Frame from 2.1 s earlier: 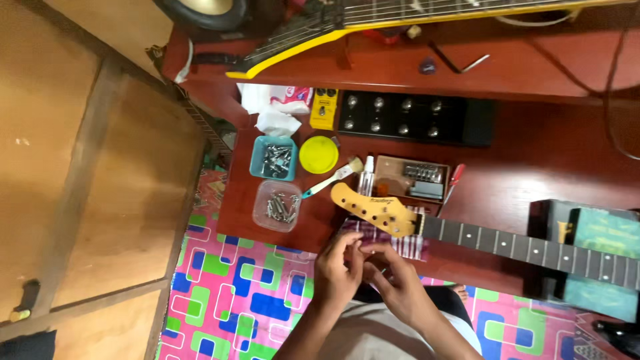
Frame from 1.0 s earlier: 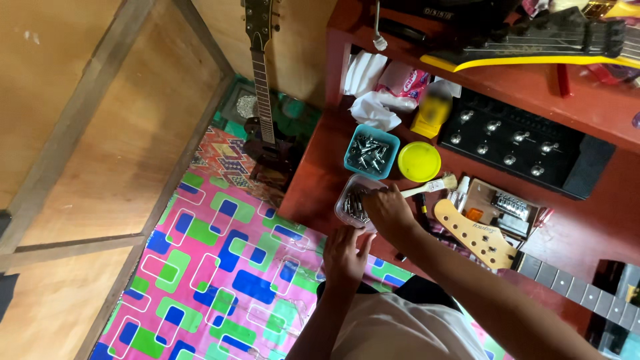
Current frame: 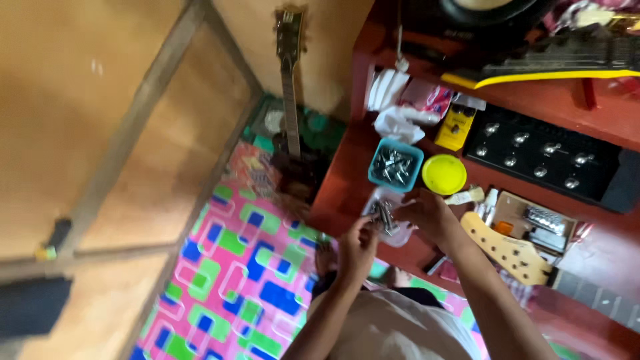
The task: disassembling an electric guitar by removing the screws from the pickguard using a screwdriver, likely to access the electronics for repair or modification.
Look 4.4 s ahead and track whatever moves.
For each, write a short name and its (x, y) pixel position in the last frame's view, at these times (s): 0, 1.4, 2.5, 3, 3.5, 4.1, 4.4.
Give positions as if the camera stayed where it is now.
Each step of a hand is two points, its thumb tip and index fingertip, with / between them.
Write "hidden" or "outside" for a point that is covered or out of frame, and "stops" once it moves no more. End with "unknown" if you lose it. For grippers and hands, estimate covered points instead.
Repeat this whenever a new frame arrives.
left hand: (379, 226)/(375, 217) (387, 224)/(385, 218) (380, 203)/(379, 207) (372, 207)/(376, 213) (376, 198)/(381, 197) (378, 198)/(395, 188) (387, 191)/(404, 194)
right hand: (393, 214)/(399, 202) (415, 227)/(415, 229) (398, 211)/(398, 213) (398, 212)/(397, 215) (396, 216)/(398, 217) (398, 229)/(404, 219) (383, 216)/(383, 213)

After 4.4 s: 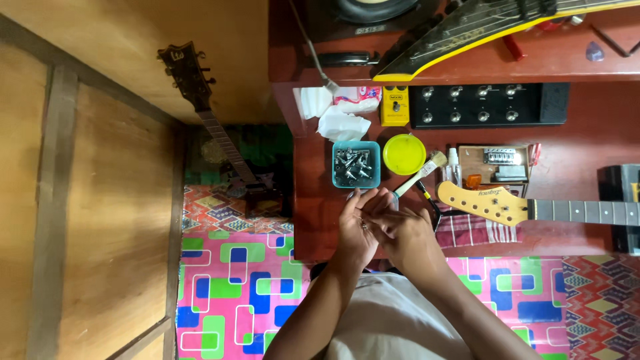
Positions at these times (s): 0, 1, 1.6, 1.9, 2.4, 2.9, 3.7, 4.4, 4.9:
red-handled screwdriver: (534, 160) (534, 160) (534, 160) (534, 160) (534, 160) (534, 160) (534, 160) (524, 163) outside
bunch of small screws: (363, 226) (364, 231) (346, 231) (340, 233) (339, 230) (359, 232) hidden hidden hidden
left hand: (360, 193)/(376, 189) (362, 199)/(388, 192) (339, 199)/(364, 190) (332, 200)/(356, 193) (331, 197)/(356, 189) (354, 198)/(378, 191) (545, 209)/(541, 234) (552, 204)/(541, 223) (620, 208)/(607, 227)
right hand: (370, 227)/(368, 224) (376, 244)/(380, 235) (419, 213)/(416, 204) (386, 212)/(387, 212) (392, 207)/(391, 209) (383, 253)/(394, 240) (529, 150)/(548, 147) (520, 143)/(526, 144) outside

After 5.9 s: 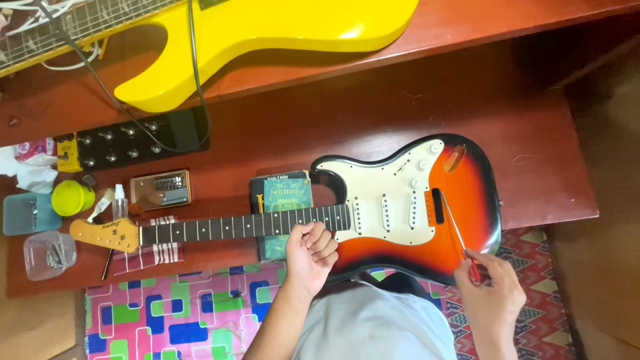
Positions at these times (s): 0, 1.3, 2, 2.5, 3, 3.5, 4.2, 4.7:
red-handled screwdriver: (463, 247) (449, 237) stops
bunch of small screws: hidden (296, 233) (252, 213) (263, 205) (272, 198) (281, 191) stops
left hand: (316, 225)/(306, 245) (289, 205)/(299, 195) (236, 186)/(256, 166) (254, 164)/(271, 144) (237, 166)/(259, 149) (231, 171)/(251, 156) (257, 178)/(262, 167) (285, 192)/(293, 188)
right hand: (464, 264)/(468, 254) (304, 243)/(297, 235) (239, 217)/(240, 209) (258, 193)/(261, 185) (277, 196)/(276, 187) (280, 198)/(276, 193) (300, 190)/(293, 182) (305, 196)/(302, 190)

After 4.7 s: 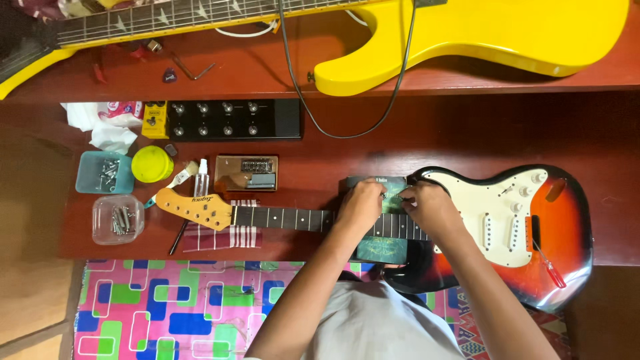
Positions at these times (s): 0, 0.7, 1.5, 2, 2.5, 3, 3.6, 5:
left hand: (380, 197)/(387, 195) (390, 209)/(387, 194) (379, 208)/(386, 195) (383, 211)/(385, 195) (380, 210)/(385, 189) (382, 209)/(381, 194) (381, 207)/(383, 194) (512, 259)/(509, 255)
right hand: (405, 205)/(402, 198) (406, 206)/(402, 204) (410, 202)/(404, 200) (420, 203)/(413, 195) (395, 207)/(391, 200) (392, 208)/(395, 195) (399, 199)/(398, 200) (549, 257)/(547, 250)

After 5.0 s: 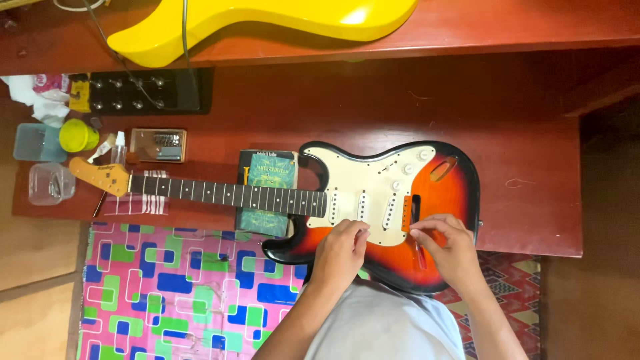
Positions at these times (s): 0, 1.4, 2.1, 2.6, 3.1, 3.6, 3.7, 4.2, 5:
red-handled screwdriver: (419, 250) (416, 251) (449, 248) (445, 248) (434, 247) (430, 239) (429, 241) (429, 237) (423, 239)
left hand: (366, 235)/(367, 231) (398, 236)/(398, 234) (398, 237)/(401, 233) (398, 238)/(402, 233) (414, 243)/(423, 229) (432, 245)/(442, 238) (442, 254)/(441, 238) (413, 241)/(438, 234) (428, 248)/(437, 243)
right hand: (414, 236)/(414, 229) (424, 263)/(411, 246) (455, 259)/(464, 247) (453, 260)/(462, 246) (417, 248)/(429, 244) (435, 250)/(435, 253) (440, 253)/(437, 252) (437, 252)/(432, 235) (441, 260)/(430, 239)

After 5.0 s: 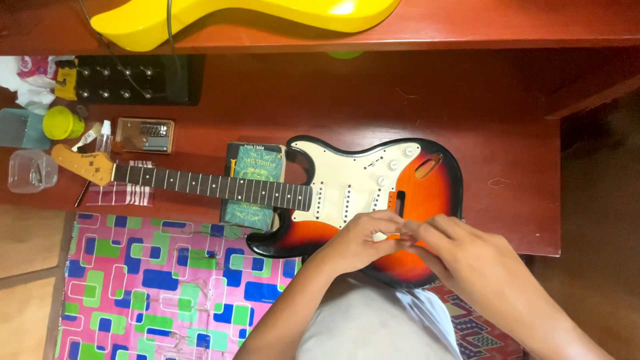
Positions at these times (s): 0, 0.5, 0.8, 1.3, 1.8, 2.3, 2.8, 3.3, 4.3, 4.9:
red-handled screwdriver: (405, 235) (418, 243) (418, 245) (291, 169) (285, 175) (267, 159) (304, 164) (306, 140) (312, 136) (311, 145)
left hand: (409, 244)/(418, 239) (409, 249)/(418, 238) (397, 247)/(413, 229) (226, 165)/(232, 160) (214, 167)/(221, 163) (223, 165)/(231, 156) (274, 165)/(276, 157) (278, 151)/(282, 143) (283, 201)/(302, 181) (282, 207)/(298, 190)
right hand: (421, 255)/(411, 235) (410, 257)/(407, 230) (417, 258)/(422, 248) (271, 170)/(280, 177) (242, 163)/(253, 167) (249, 170)/(260, 178) (283, 166)/(286, 174) (296, 148)/(302, 149) (294, 141)/(305, 133) (291, 152)/(303, 145)

